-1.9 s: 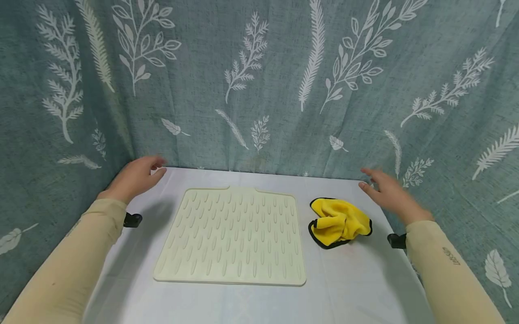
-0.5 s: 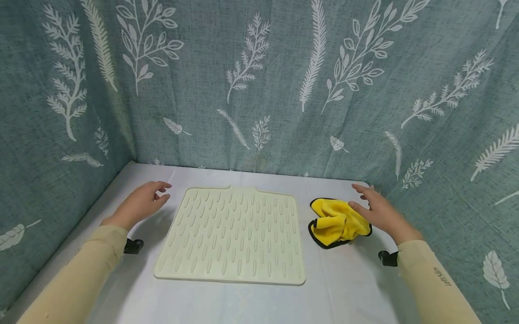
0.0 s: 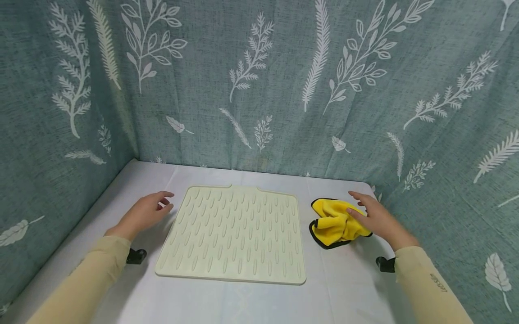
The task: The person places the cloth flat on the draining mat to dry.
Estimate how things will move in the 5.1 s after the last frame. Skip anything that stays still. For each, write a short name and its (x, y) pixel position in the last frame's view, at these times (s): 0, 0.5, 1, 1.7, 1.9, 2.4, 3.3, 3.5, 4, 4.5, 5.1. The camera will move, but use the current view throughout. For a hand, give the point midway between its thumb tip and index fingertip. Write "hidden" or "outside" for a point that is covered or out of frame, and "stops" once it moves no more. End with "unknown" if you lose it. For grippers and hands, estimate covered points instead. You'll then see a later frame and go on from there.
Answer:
yellow cloth with black trim: (339, 222) (339, 222) (336, 222) (335, 219) (330, 213) (302, 202) (245, 228) (246, 228) stops
left hand: (168, 200) (169, 211) (172, 223) (169, 224) (169, 224) (169, 225) (168, 225) (169, 224) (188, 210) (211, 210) (217, 219)
right hand: (341, 201) (335, 209) (331, 219) (334, 212) (330, 203) (303, 189) (242, 209) (247, 208) (265, 211) (273, 224) (268, 235)

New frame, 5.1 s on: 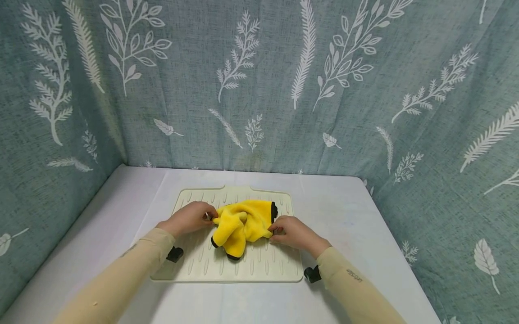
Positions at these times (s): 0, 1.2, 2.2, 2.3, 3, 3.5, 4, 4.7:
yellow cloth with black trim: (242, 226) (225, 220) (224, 219) (224, 219) (224, 220) (223, 220) (227, 221) (230, 230)
left hand: (210, 221) (182, 191) (192, 237) (191, 240) (189, 243) (189, 245) (177, 231) (166, 218)
right hand: (262, 235) (262, 195) (260, 217) (262, 216) (253, 214) (252, 213) (272, 207) (302, 210)

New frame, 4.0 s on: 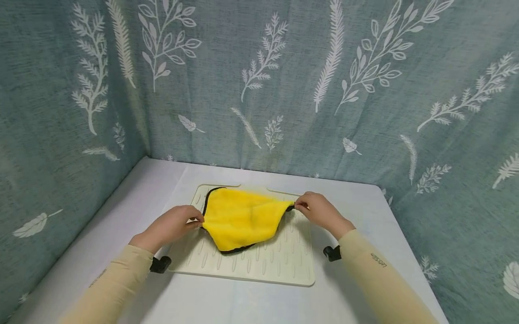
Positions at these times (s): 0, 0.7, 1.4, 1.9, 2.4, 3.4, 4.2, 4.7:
yellow cloth with black trim: (243, 219) (247, 228) (243, 228) (242, 228) (241, 228) (251, 246) stops
left hand: (196, 225) (186, 211) (192, 226) (197, 235) (199, 231) (207, 216) (228, 201) (231, 211)
right hand: (288, 208) (319, 214) (283, 230) (259, 242) (257, 241) (287, 215) (293, 205) (289, 213)

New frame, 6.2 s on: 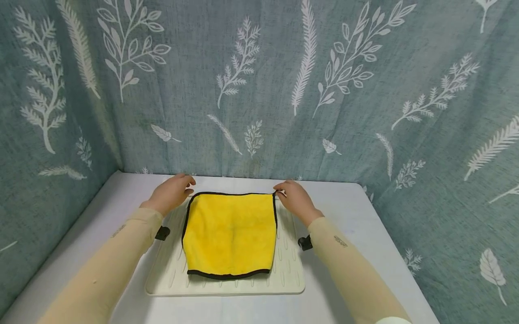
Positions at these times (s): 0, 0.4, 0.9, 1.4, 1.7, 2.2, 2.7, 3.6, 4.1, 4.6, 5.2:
left hand: (188, 189) (185, 198) (182, 225) (174, 249) (177, 258) (191, 259) (190, 259) (187, 264) (167, 274) (176, 253) (177, 250)
right hand: (269, 193) (274, 202) (271, 232) (267, 252) (266, 256) (251, 254) (251, 258) (254, 259) (276, 270) (278, 248) (274, 249)

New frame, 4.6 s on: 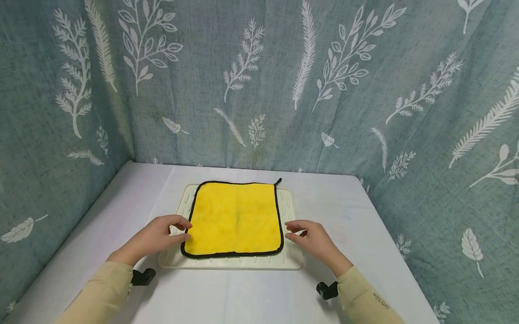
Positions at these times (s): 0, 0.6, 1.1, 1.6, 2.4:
left hand: (185, 232) (186, 230) (187, 252) (186, 252) (179, 258)
right hand: (278, 229) (274, 231) (271, 249) (271, 251) (275, 260)

